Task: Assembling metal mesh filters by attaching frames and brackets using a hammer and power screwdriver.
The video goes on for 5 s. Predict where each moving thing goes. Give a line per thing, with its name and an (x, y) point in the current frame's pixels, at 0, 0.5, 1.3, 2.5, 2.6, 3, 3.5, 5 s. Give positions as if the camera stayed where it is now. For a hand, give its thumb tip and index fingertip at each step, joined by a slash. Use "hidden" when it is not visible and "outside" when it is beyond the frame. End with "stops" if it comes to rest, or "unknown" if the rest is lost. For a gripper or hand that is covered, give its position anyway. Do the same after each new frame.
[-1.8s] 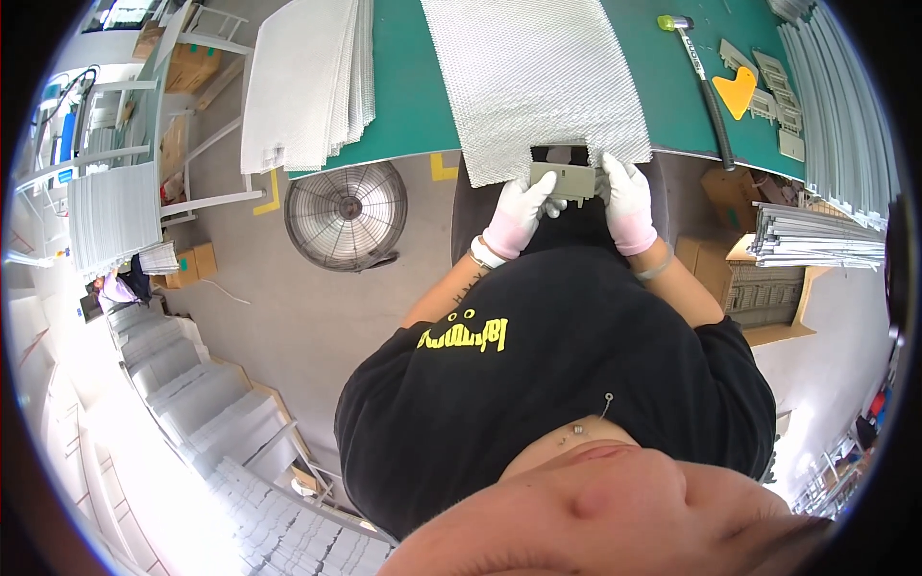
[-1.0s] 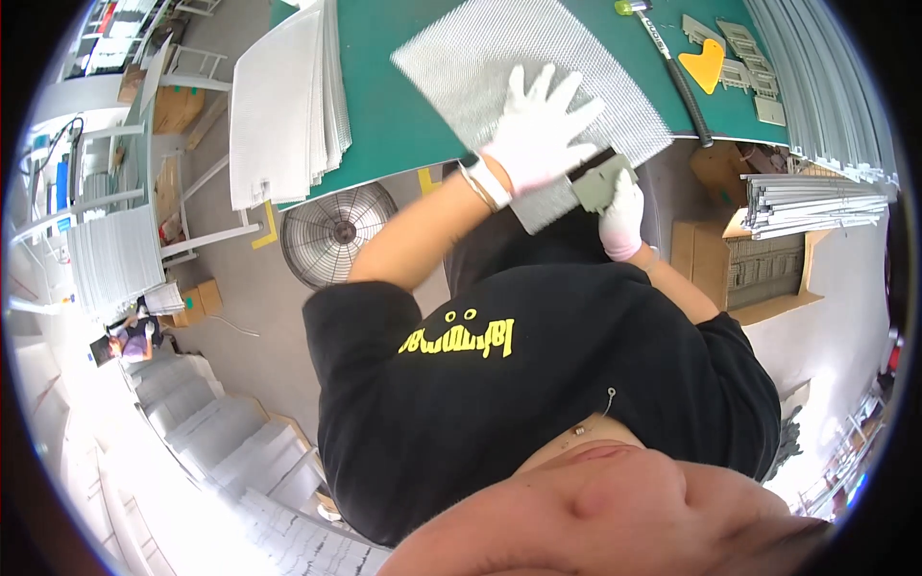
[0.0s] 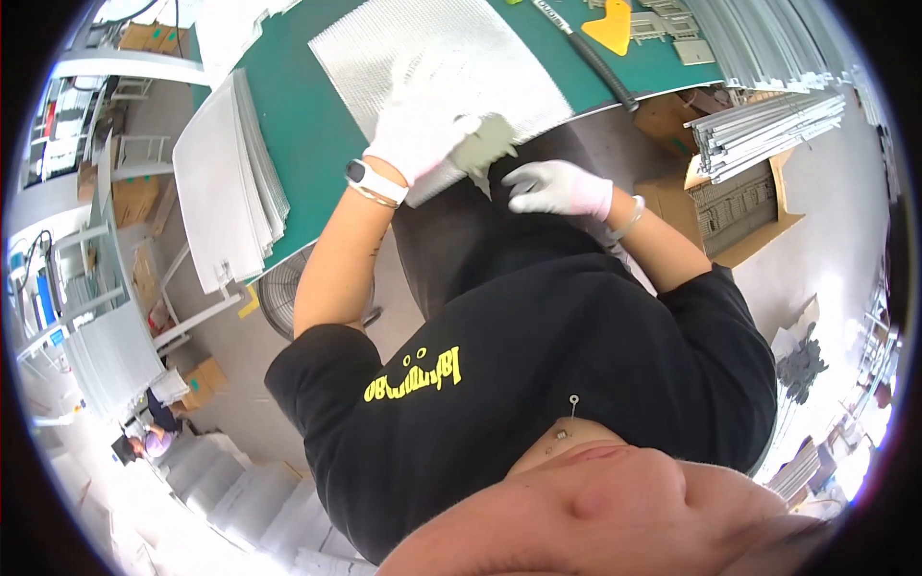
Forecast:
silver metal mesh sheet: (436, 79) (431, 59) stops
gray-green plastic latch bracket: (484, 145) (469, 126) stops
bendable aluminum frame strip: hidden (755, 126) (664, 135) (653, 176) (657, 188) (669, 191) (668, 181) (566, 115)
straight aluminum frame strip: hidden hidden (682, 131) (683, 172) (660, 133) (708, 175) stops
straight aluminum frame strip: hidden hidden hidden hidden (700, 144) (717, 130) (714, 146) (714, 146)
left hand: (473, 121)/(485, 82) (529, 244)/(537, 213) (532, 208)/(532, 189) (522, 228)/(541, 213) (532, 240)/(542, 213) (547, 249)/(560, 217) (550, 244)/(569, 211) (520, 88)/(533, 79)
right hand: (524, 192)/(519, 178) (688, 130)/(686, 126) (541, 197)/(542, 190) (724, 129)/(715, 120) (734, 131)/(725, 119) (732, 144)/(726, 131) (759, 150)/(749, 130) (570, 136)/(567, 88)

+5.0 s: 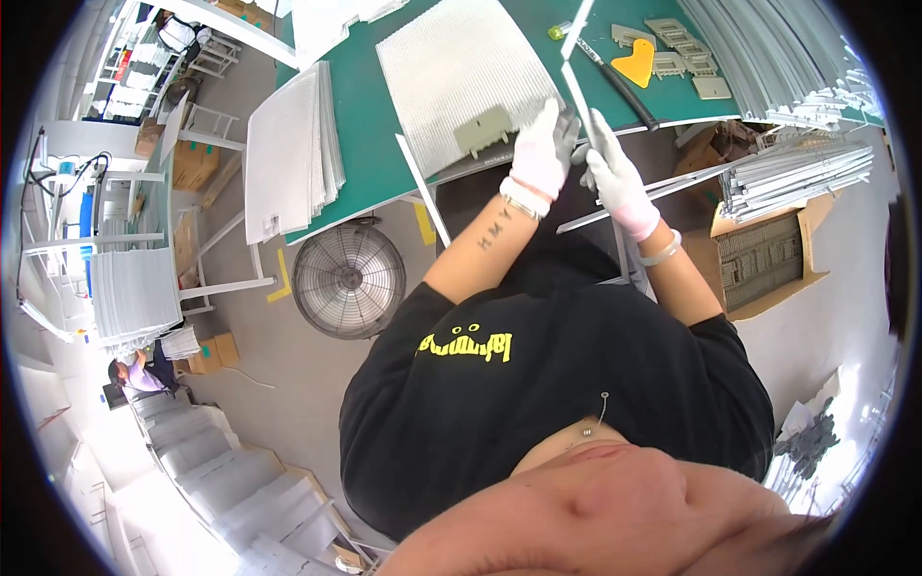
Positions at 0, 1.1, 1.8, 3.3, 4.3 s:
silver metal mesh sheet: (464, 75) (464, 75) (458, 46) outside (429, 116)
gray-green plastic latch bracket: (484, 131) (484, 131) (503, 120) (454, 85) (443, 106)
bendable aluminum frame strip: (591, 137) (613, 180) (626, 181) (455, 122) (432, 92)
left hand: (553, 111)/(566, 106) (407, 136)/(407, 123) (395, 164)/(357, 132) (325, 64)/(315, 86) (376, 215)/(389, 186)
right hand: (592, 153)/(592, 113) (558, 86)/(560, 86) (599, 92)/(590, 85) outside (614, 41)/(629, 70)

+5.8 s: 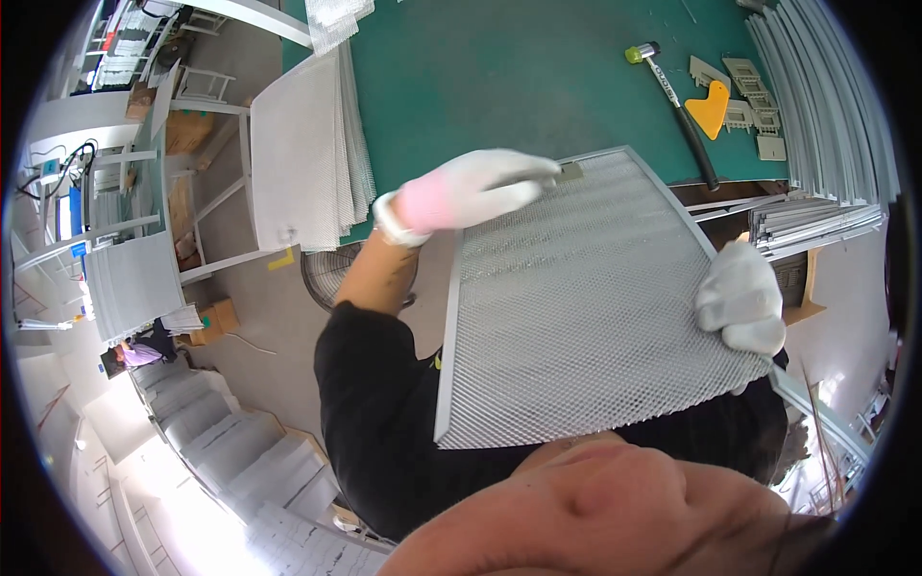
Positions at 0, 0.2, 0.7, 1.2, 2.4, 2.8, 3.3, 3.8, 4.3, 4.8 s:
silver metal mesh sheet: (583, 295) (567, 240) (529, 92) (558, 148) (553, 137) (574, 252) (592, 286) (599, 287) (560, 221) (525, 119)
gray-green plastic latch bracket: (562, 173) (551, 168) (543, 158) hidden hidden (533, 169) (547, 176) (555, 175) (527, 168) (528, 184)
bendable aluminum frame strip: (583, 156) (562, 160) (549, 162) (554, 168) (557, 157) (535, 166) (544, 162) (553, 161) (528, 165) (530, 190)
left hand: (529, 191)/(545, 177) (371, 345)/(387, 301) (369, 161)/(346, 147) (427, 219)/(411, 185) (411, 208)/(395, 175) (429, 337)/(476, 304) (510, 267)/(534, 219) (497, 227)/(514, 187) (453, 330)/(420, 301) (379, 126)/(349, 106)
right hand: (717, 357)/(733, 323) (711, 237)/(707, 200) (592, 144)/(625, 91) (795, 108)/(750, 57) (763, 86)/(726, 53) (776, 247)/(748, 197) (749, 336)/(724, 313) (758, 340)/(734, 316) (736, 233)/(739, 164) (736, 65)/(715, 4)

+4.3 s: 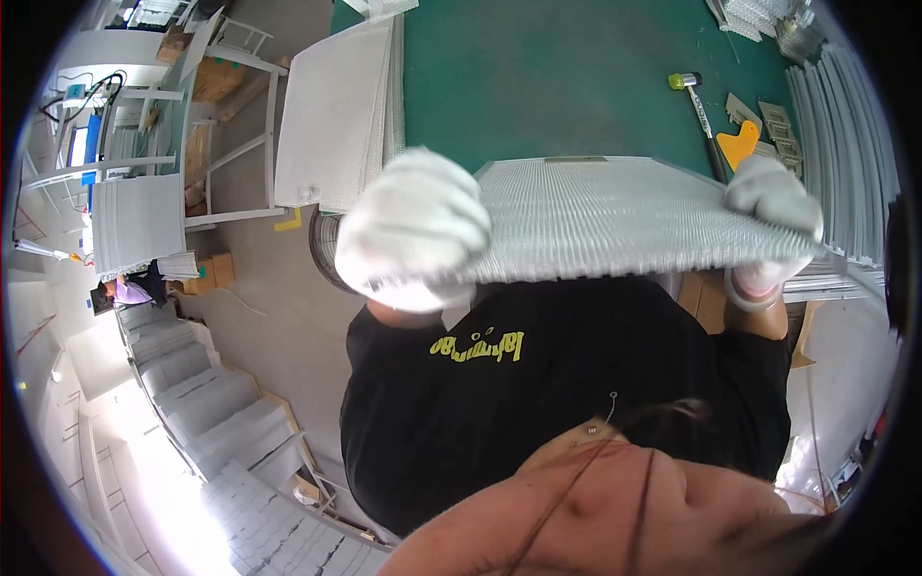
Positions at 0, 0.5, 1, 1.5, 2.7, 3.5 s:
silver metal mesh sheet: (598, 216) (579, 113) (576, 121) (548, 121) (574, 92) (523, 49)
gray-green plastic latch bracket: (575, 160) (570, 176) (570, 199) (556, 199) (565, 181) (417, 54)
bendable aluminum frame strip: (576, 157) (571, 183) (571, 207) (556, 205) (564, 190) (400, 56)
mallet with black grip and yellow-green tip: (709, 135) (709, 135) (709, 135) (709, 135) (709, 135) (740, 173)
left hand: (478, 305)/(445, 272) (430, 94)/(405, 68) (454, 83)/(432, 62) (446, 59)/(336, 41) (387, 55)/(348, 30) (658, 43)/(667, 30)
right hand: (755, 261)/(767, 197) (778, 105)/(770, 45) (722, 82)/(651, 26) (646, 60)/(563, 0) (811, 79)/(809, 45) (720, 173)/(750, 139)

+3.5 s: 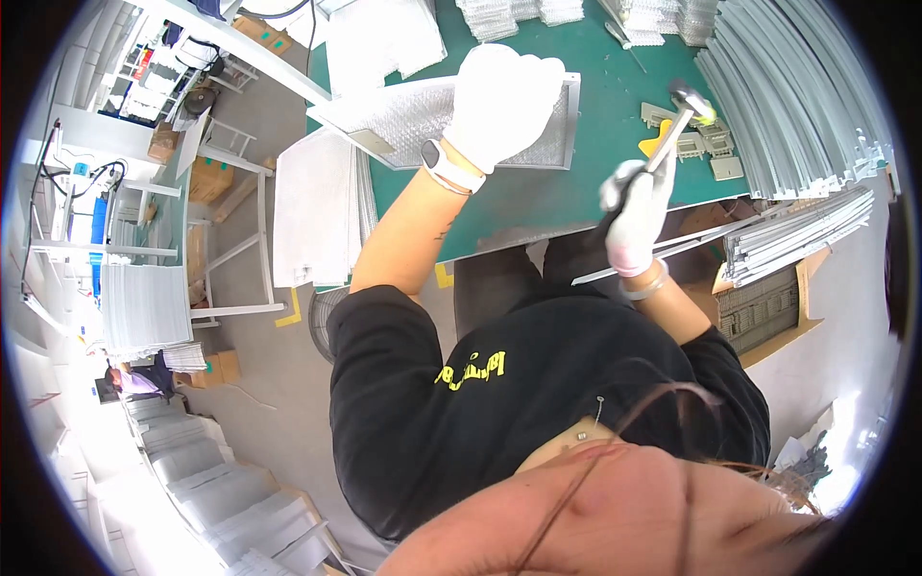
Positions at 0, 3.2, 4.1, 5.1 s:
silver metal mesh sheet: (447, 122) (442, 117) (449, 114) (534, 246)
gray-green plastic latch bracket: (372, 141) (364, 131) (382, 120) (518, 190)
bendable aluminum frame strip: (360, 144) (354, 132) (370, 121) (518, 175)
mallet with black grip and yellow-green tip: (651, 163) (620, 154) stops
power screwdriver: hidden outside hidden (603, 13)
left hand: (546, 84)/(550, 70) (575, 90)/(566, 93) (582, 94)/(567, 88) (501, 198)/(487, 187)
right hand: (633, 170)/(655, 132) outside outside outside

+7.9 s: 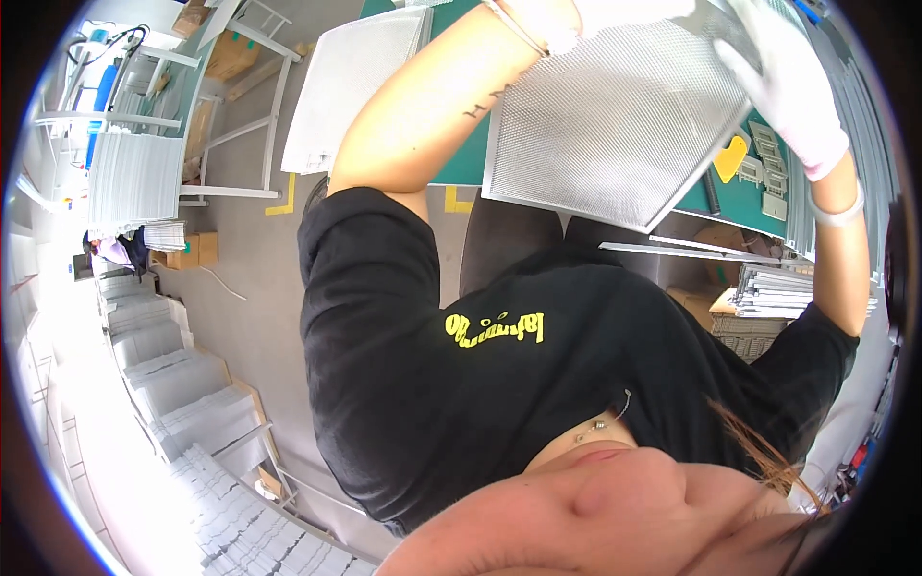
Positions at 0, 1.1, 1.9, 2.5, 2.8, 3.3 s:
silver metal mesh sheet: (612, 122) (669, 166) (640, 153) (575, 32) stops
gray-green plastic latch bracket: hidden (770, 153) (736, 136) hidden hidden hidden
bendable aluminum frame strip: (699, 176) (779, 152) (743, 127) (575, 17) (563, 28) (559, 29)
mallet with black grip and yellow-green tip: (706, 176) hidden hidden (720, 145) (870, 193) (742, 166)
left hand: outside (576, 179)/(585, 97) (548, 172)/(562, 142) (655, 112)/(664, 70) (661, 120)/(662, 74) (669, 121)/(658, 83)
right hand: (736, 53)/outside (775, 176)/(771, 160) (739, 139)/(738, 122) (719, 176)/(727, 141) (841, 246)/(850, 171) (756, 213)/(750, 152)

